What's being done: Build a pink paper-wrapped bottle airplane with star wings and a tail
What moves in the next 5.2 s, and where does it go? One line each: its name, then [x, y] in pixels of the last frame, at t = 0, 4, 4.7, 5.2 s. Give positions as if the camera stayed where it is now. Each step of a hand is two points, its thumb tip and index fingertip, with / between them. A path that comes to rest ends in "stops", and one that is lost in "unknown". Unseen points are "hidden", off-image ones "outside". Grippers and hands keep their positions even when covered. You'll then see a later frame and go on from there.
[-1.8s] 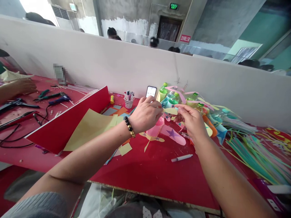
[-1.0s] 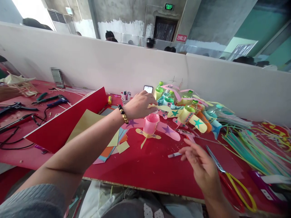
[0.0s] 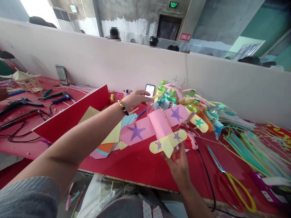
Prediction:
pink bottle airplane with purple stars: [160, 124] [149, 127] [150, 125] [159, 122]
right hand: [164, 153]/[174, 139] [164, 141]/[167, 137] [163, 143]/[168, 135] [173, 139]/[170, 135]

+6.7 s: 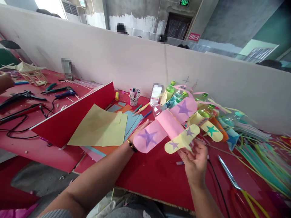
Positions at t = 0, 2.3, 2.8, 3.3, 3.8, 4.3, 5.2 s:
pink bottle airplane with purple stars: [170, 124] [154, 144] [147, 143] [140, 140] [132, 136] [141, 138] [141, 138]
blue bottle airplane with dark blue stars: [179, 101] [179, 101] [178, 105] [181, 118] [174, 153] [170, 152] [169, 154]
right hand: [180, 150]/[193, 141] [186, 142]/[188, 134] [180, 96]/[184, 92] [188, 95]/[191, 98] [171, 130]/[170, 128] [172, 137]/[172, 127] [178, 92]/[180, 84]

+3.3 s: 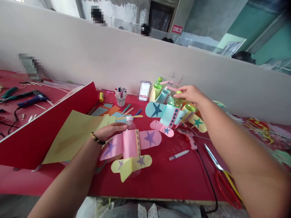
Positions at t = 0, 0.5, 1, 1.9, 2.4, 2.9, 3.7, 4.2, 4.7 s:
pink bottle airplane with purple stars: [131, 144] [123, 141] [131, 141] stops
blue bottle airplane with dark blue stars: [170, 116] [166, 150] [162, 151] [163, 154] stops
light blue bottle airplane with green stars: [164, 96] [164, 96] [164, 96] [163, 97] [166, 110] [159, 113] [144, 121] stops
left hand: [129, 127]/[132, 128] [123, 125]/[125, 128] [124, 123]/[122, 117] [142, 184]/[147, 162] [143, 185]/[148, 161] [153, 188]/[154, 164] [145, 185]/[149, 164] [141, 165]/[147, 160] [150, 191]/[150, 167]
right hand: [175, 92]/[178, 95] [162, 129]/[161, 126] [163, 136]/[162, 126] [166, 88]/[167, 80] [172, 91]/[170, 88] unknown

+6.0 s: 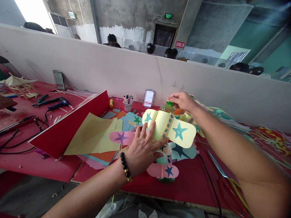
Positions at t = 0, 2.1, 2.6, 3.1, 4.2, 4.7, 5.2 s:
yellow bottle airplane with teal stars: [164, 125] [160, 99] [163, 109] [177, 148] [176, 139] [199, 167] [191, 162]
right hand: [166, 98]/[168, 102] [164, 91]/[165, 88] unknown

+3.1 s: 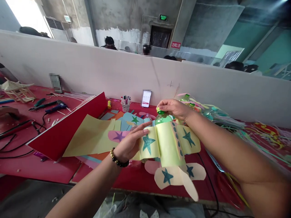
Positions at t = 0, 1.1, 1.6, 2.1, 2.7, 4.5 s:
yellow bottle airplane with teal stars: [169, 142] [169, 134] [192, 159] [187, 158] [178, 153] [179, 144]
left hand: [148, 128]/[151, 122] [142, 126]/[152, 123] [152, 144]/[154, 137] [152, 144]/[154, 139] [146, 140]/[148, 135] [156, 153]/[156, 141]
right hand: [157, 109]/[158, 109] [199, 154]/[197, 130] unknown

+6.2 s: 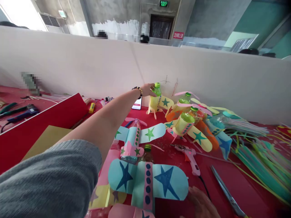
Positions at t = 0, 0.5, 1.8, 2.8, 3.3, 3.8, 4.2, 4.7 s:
blue bottle airplane with dark blue stars: [145, 180] [145, 180] [147, 175] [161, 201] [142, 134] [146, 113] [147, 107] [146, 108]
yellow bottle airplane with teal stars: [155, 102] [154, 104] [149, 101] stops
left hand: [156, 96]/[157, 90] [158, 99]/[155, 86] [83, 181]/[91, 150] [149, 172]/[156, 141] [140, 117]/[142, 83] unknown

